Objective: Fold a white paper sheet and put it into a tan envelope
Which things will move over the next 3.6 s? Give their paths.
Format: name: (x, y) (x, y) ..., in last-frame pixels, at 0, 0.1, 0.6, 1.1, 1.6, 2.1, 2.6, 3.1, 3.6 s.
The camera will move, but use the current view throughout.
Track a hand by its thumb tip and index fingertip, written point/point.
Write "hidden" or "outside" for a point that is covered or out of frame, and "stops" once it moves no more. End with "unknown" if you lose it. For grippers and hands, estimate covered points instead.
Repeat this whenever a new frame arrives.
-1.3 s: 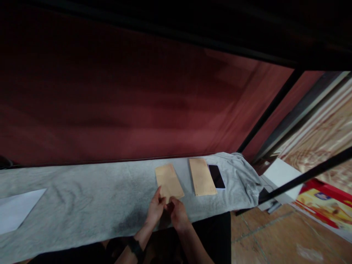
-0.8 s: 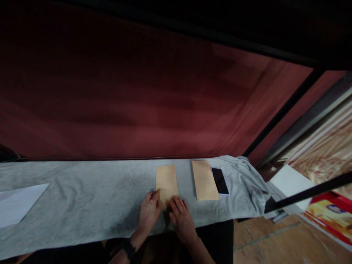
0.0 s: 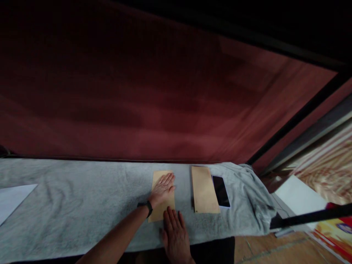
left hand: (174, 187)/(175, 177) (174, 192)/(176, 182) (167, 225)/(175, 210) (164, 237)/(173, 218) (164, 240)/(171, 219) (161, 239)/(168, 220) (171, 188)/(174, 179) (157, 217)/(158, 203) (163, 207)/(161, 201)
right hand: (164, 229)/(165, 212) (166, 228)/(164, 213) (176, 214)/(171, 205) (164, 185)/(167, 175) (166, 197)/(168, 186) (169, 234)/(168, 216) (166, 235)/(166, 217) (169, 226)/(171, 211) (178, 224)/(178, 206)

